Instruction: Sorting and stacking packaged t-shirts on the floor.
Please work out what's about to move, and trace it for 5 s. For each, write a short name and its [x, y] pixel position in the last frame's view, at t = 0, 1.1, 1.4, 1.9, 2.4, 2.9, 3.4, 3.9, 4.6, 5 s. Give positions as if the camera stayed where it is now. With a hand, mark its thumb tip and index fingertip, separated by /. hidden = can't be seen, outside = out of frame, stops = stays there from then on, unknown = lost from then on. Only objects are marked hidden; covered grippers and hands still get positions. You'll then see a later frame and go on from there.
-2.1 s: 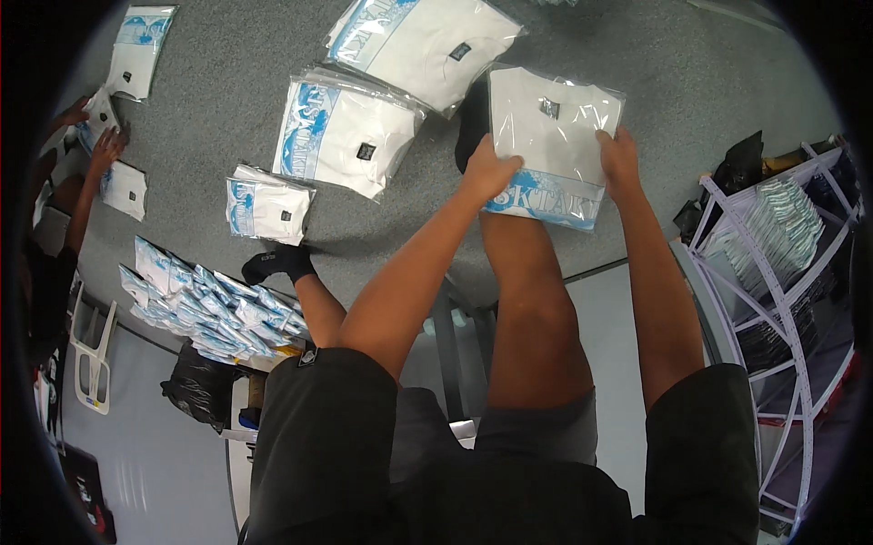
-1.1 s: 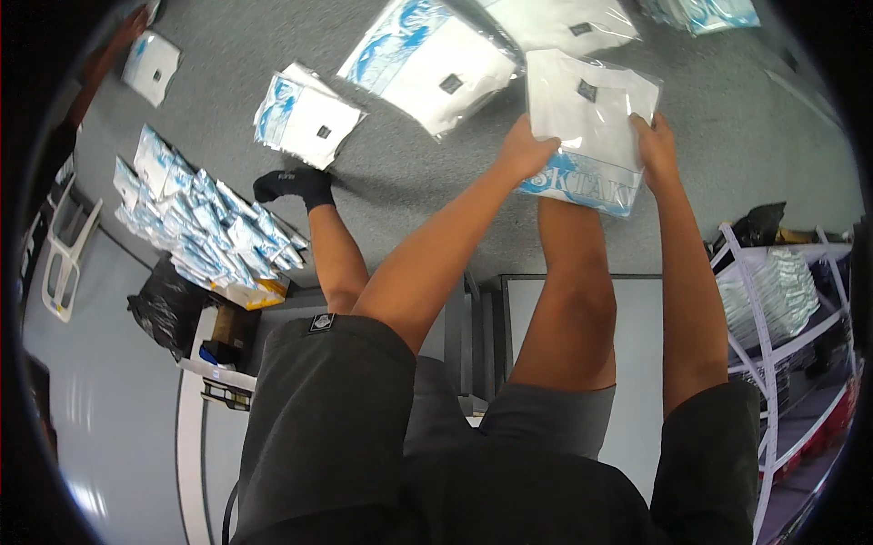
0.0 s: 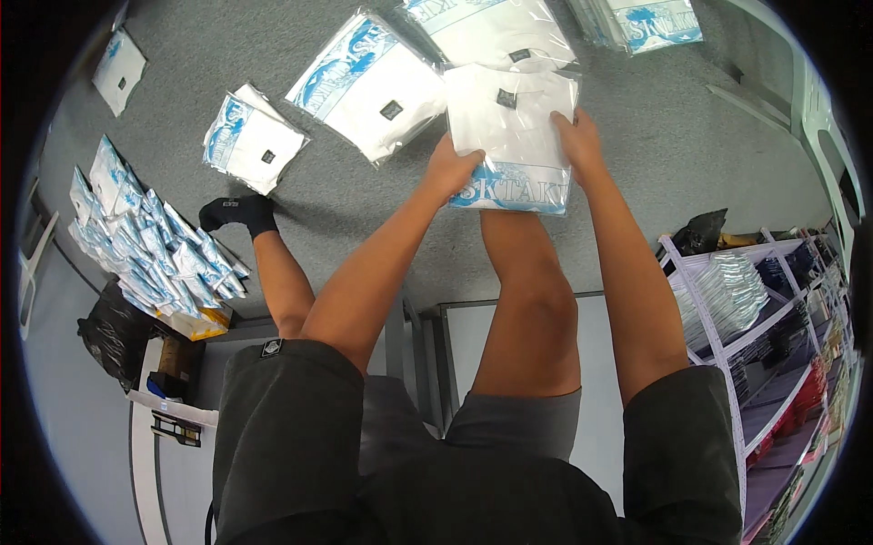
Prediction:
packaged white t-shirt with blue print: [510, 139] [482, 32] [488, 26] [494, 9] stops
packaged white t-shirt with blue print: hidden hidden hidden hidden [151, 280] [144, 207] [223, 92] [545, 133] [641, 44] [653, 15]
left hand: [482, 154]/[470, 137] [471, 63]/[426, 56] [450, 58]/[397, 45] [191, 199]/[198, 198] [155, 289]/[161, 277] [159, 235]/[164, 222] [168, 162]/[211, 131] [473, 144]/[464, 113] [548, 26]/[525, 16] outside
right hand: [554, 115]/[561, 112] [521, 2]/outside [544, 3]/outside [338, 86]/[336, 70] [220, 178]/[225, 172] [124, 160]/[140, 178] [297, 69]/[309, 36] [601, 132]/[589, 124] [699, 67]/[679, 53] [670, 104]/[655, 83]

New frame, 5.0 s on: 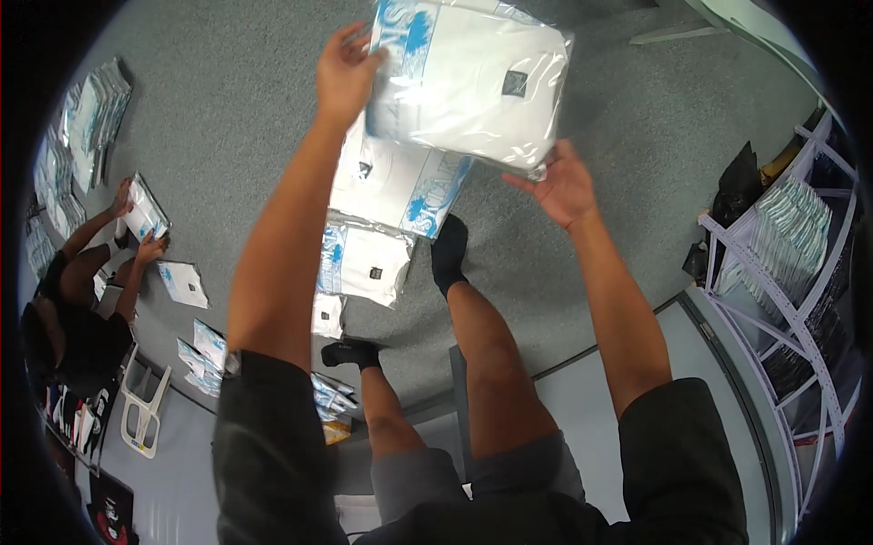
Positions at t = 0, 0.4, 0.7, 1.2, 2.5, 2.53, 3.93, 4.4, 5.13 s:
packaged white t-shirt with blue print: [467, 84] [466, 47] [446, 45] stops
packaged white t-shirt with blue print: hidden hidden hidden hidden [260, 404] [258, 406] outside outside outside
left hand: [387, 52]/[367, 28] [404, 1]/outside [363, 52]/[331, 44] [348, 353]/[350, 351] [278, 425]/[270, 403] [276, 426]/[269, 404] outside outside outside
right hand: [560, 144]/[538, 131] [506, 103]/[511, 107] [525, 107]/[529, 111] [395, 262]/[405, 254] [208, 387]/[227, 356] [211, 400]/[226, 358] outside outside outside

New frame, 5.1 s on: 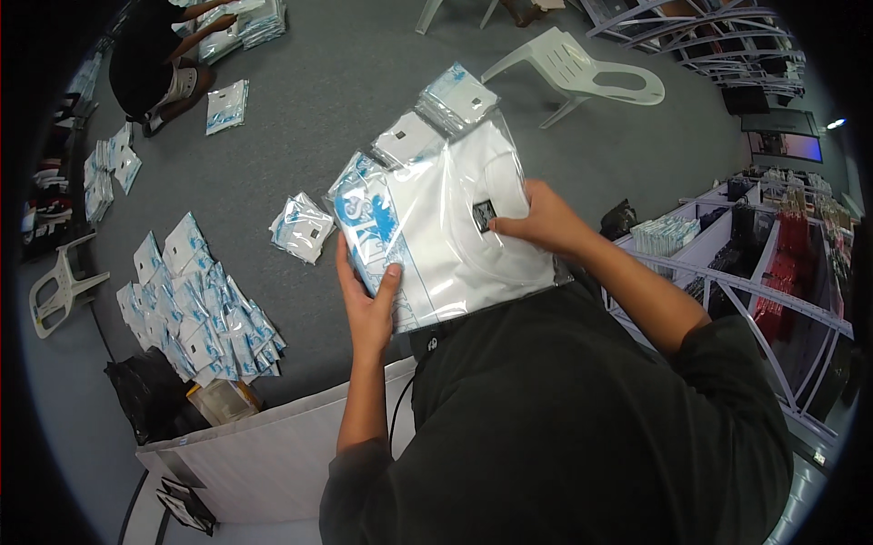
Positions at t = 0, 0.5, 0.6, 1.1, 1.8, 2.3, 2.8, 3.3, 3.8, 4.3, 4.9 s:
packaged white t-shirt with blue print: [447, 226] [466, 245] [470, 241] [511, 209] [494, 121] [465, 111] stops
left hand: [397, 265]/[344, 235] [424, 254]/[382, 232] [430, 247]/[389, 227] [484, 182]/[459, 170] [481, 130]/[475, 134] [485, 123]/[486, 128] [449, 105]/[432, 118] [449, 95]/[429, 96] [449, 97]/[429, 97] [450, 97]/[427, 109] [454, 95]/[436, 104]
right hand: [492, 224]/[490, 203] [507, 231]/[508, 218] [511, 227]/[512, 214] [545, 189]/[543, 187] [511, 87]/[503, 81] [452, 84]/[445, 79] [476, 74]/[475, 74] [465, 80]/[459, 67] unknown

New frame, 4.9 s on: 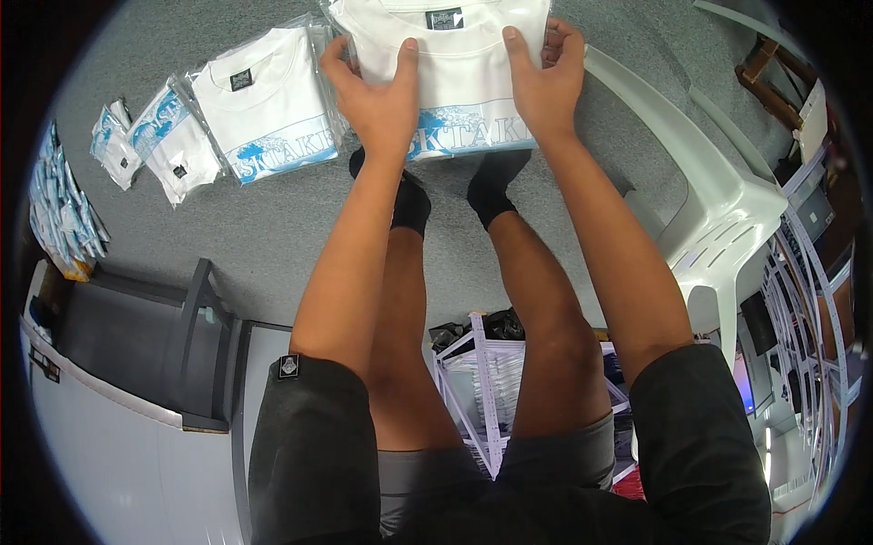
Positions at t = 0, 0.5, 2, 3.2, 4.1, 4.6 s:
packaged white t-shirt with blue print: [450, 74] [493, 125] [440, 58] stops
left hand: [415, 48]/[351, 43] [423, 110]/[406, 96] [443, 48]/[413, 11] [437, 51]/[411, 15] [416, 50]/[371, 22] [420, 46]/[375, 18]
right hand: [507, 35]/[545, 20] [650, 93]/[610, 89] [461, 41]/outside [449, 49]/[458, 7] [415, 51]/[428, 10] [416, 46]/[429, 7]

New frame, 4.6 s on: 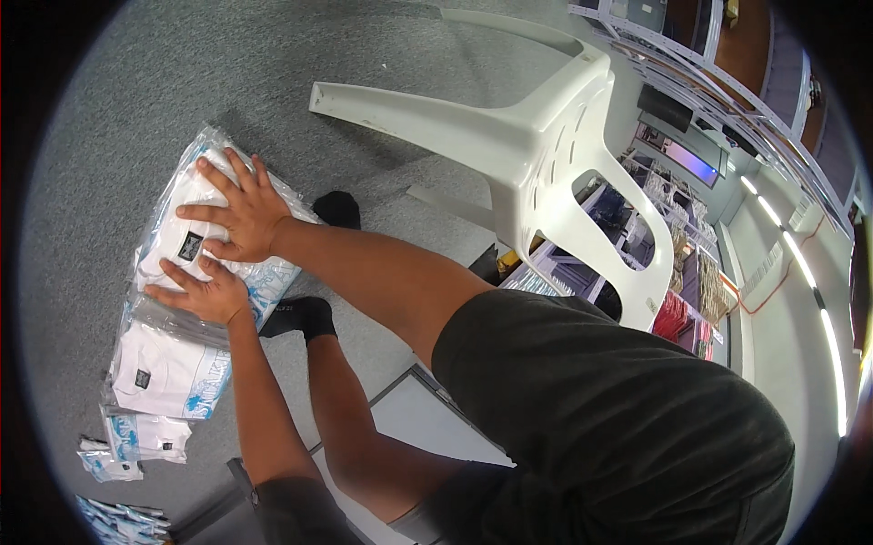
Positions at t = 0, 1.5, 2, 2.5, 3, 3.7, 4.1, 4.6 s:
packaged white t-shirt with blue print: [221, 241] [221, 241] [221, 241] [221, 241] [221, 241] [236, 211] [220, 256] [220, 256]
left hand: [206, 249]/[161, 256] [184, 255]/[135, 274] [195, 240]/[148, 259] [195, 239]/[148, 260] [223, 331]/[202, 357] [264, 282]/[252, 232] [303, 402]/[297, 381] outside
right hand: [204, 250]/[180, 213] [218, 216]/[208, 156] [219, 222]/[212, 162] [219, 223]/[211, 163] [148, 192]/[132, 116] [129, 212]/[153, 175] [249, 152]/[268, 114] outside

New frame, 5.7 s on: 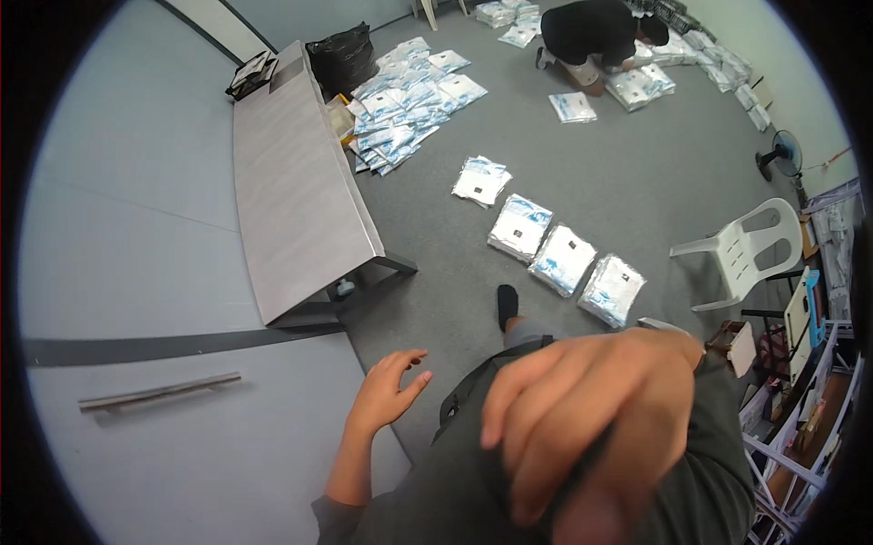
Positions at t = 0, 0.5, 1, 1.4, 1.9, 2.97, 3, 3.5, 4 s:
packaged white t-shirt with blue print: hidden hidden [382, 98] [382, 98] [382, 98] [409, 104] [409, 103] [478, 112] [500, 132]
packaged white t-shirt with blue print: [480, 181] [480, 181] [480, 181] [480, 181] [480, 181] [505, 186] [502, 186] [501, 193] [503, 182]
left hand: [430, 380]/[423, 359] [413, 300]/[405, 292] [378, 148]/[379, 144] [387, 121]/[387, 124] [407, 122]/[405, 126] [387, 110]/[391, 113] [386, 108]/[390, 111] [457, 111]/[464, 110] [488, 157]/[480, 148]
right hand: [620, 493]/[537, 488] [395, 106]/[342, 100] [582, 220]/[584, 230] [527, 178]/[528, 190] [470, 134]/[469, 140] [524, 193]/[533, 200] [522, 191]/[532, 198] [512, 201]/[518, 205] [518, 196]/[525, 200]

